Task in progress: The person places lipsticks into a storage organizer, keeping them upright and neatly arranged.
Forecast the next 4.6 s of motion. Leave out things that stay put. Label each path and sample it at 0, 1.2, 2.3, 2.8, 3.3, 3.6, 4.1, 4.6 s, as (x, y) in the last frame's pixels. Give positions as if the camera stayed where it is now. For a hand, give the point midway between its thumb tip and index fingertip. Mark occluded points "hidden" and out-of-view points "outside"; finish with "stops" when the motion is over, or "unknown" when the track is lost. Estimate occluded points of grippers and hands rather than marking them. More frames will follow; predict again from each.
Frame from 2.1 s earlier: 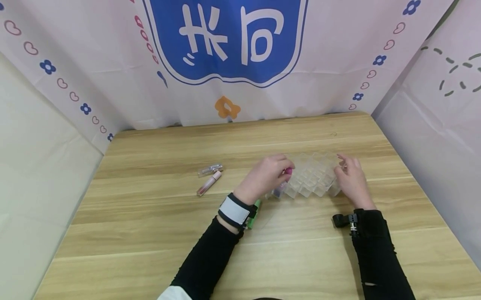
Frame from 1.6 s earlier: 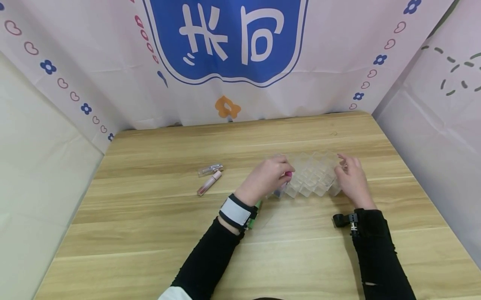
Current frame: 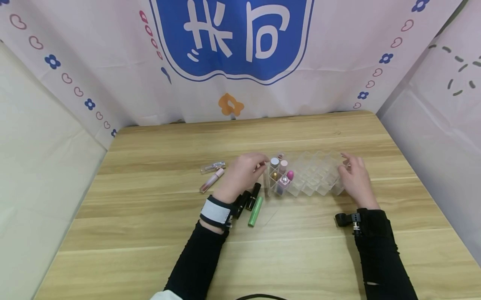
pale pink lip gloss tube: (212, 181) hidden (218, 174) (220, 176) (221, 176) (221, 176) (221, 172) (223, 168)
left hand: (261, 165) (223, 167) (215, 173) (216, 175) (218, 172) (218, 171) (219, 167) (221, 164)

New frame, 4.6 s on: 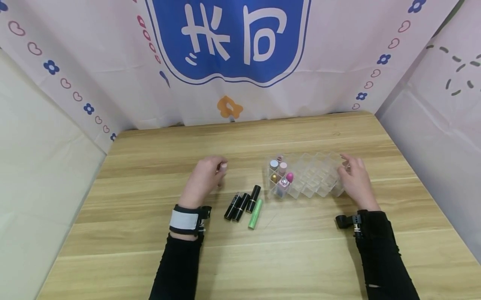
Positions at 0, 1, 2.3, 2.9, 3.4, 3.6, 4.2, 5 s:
pale pink lip gloss tube: (222, 171) (244, 165) (278, 164) (291, 170) (296, 176) (297, 177) (297, 181) (296, 186)
left hand: (220, 167) (241, 159) (277, 156) (291, 165) (295, 170) (296, 172) (296, 175) (296, 178)

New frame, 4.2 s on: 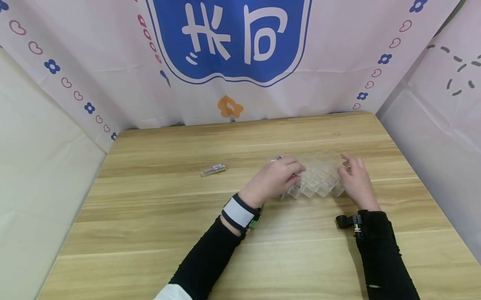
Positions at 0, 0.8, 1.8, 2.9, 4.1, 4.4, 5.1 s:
left hand: (296, 174) (296, 177) (294, 180) (277, 173) (232, 166) (223, 164) (210, 164)

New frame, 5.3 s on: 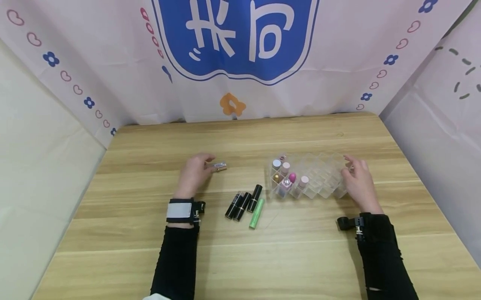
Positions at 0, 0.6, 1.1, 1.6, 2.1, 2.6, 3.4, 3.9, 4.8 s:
silver lipstick with clear cap: (216, 167) (216, 168) (216, 169) (217, 169) (218, 168) (223, 166) (231, 166) (241, 164) (259, 162)
left hand: (209, 164) (205, 168) (203, 171) (204, 172) (206, 168) (212, 164) (225, 158) (235, 157) (254, 152)

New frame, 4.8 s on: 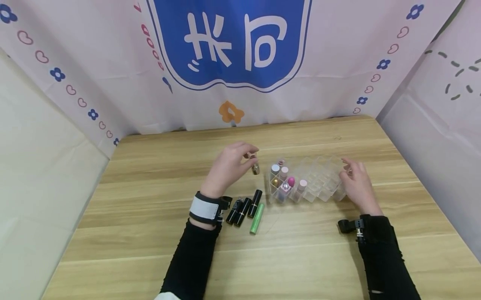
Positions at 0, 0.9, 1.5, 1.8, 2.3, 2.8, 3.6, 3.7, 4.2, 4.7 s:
silver lipstick with clear cap: (254, 164) (269, 159) (285, 154) (289, 157) (290, 161) (289, 164) (290, 166) (290, 166) (290, 167) hidden
left hand: (252, 157) (269, 150) (284, 147) (289, 150) (290, 155) (290, 159) (290, 163) stops

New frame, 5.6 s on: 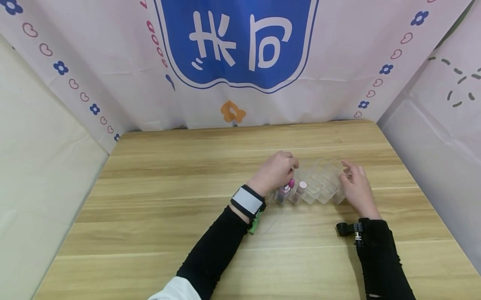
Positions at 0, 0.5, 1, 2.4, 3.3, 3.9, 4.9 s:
left hand: (287, 168) (288, 168) (288, 168) (275, 166) (246, 182) (236, 194) (234, 202)

